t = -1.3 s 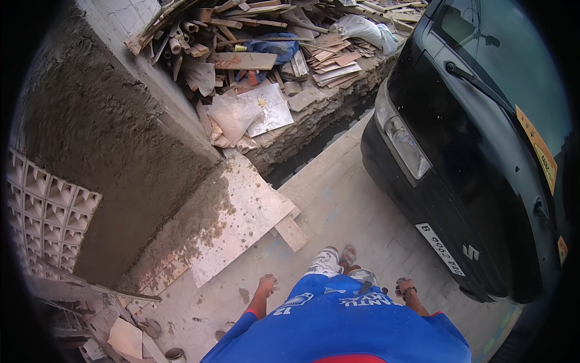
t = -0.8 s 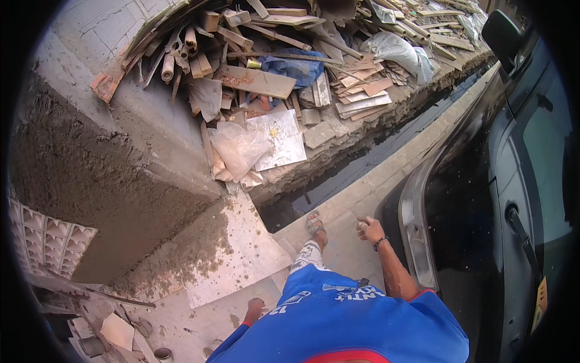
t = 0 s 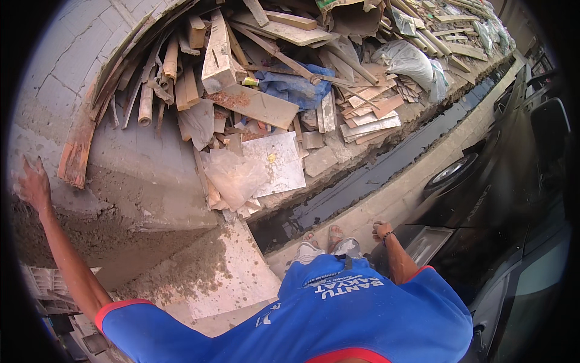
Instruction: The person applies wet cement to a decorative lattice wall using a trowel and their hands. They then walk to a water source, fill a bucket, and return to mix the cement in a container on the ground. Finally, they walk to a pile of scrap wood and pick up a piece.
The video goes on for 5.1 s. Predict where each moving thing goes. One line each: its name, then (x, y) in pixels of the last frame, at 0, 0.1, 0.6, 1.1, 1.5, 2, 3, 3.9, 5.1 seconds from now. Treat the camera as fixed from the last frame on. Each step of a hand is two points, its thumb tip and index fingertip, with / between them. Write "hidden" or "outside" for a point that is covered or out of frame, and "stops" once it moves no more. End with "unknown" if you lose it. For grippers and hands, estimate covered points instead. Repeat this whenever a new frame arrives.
short whitish plank with nails: hidden hidden hidden (146, 29) (146, 29) (146, 29) (146, 29) (146, 29) outside
left hand: (36, 158)/(18, 156) (40, 157)/(23, 156) (38, 169)/(26, 152) (43, 185)/(26, 172) (43, 203)/(27, 175) (49, 214)/(29, 186) (48, 210)/(30, 180) (49, 200)/(32, 183) (50, 210)/(31, 184)
right hand: (374, 227)/(372, 224) (380, 229)/(378, 226) (375, 227)/(374, 226) outside outside outside outside (164, 20)/(166, 32) outside

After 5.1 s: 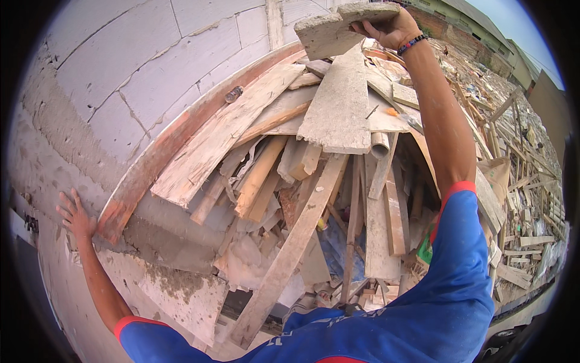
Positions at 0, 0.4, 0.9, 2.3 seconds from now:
short whitish plank with nails: (337, 32) (327, 36) (322, 24) (303, 75)
long pale wooden plank with nails: (228, 129) (228, 129) (228, 129) (249, 28)
right hand: (375, 15)/(364, 5) (353, 14)/(343, 20) (331, 12)/(330, 20) (269, 6)/(274, 3)

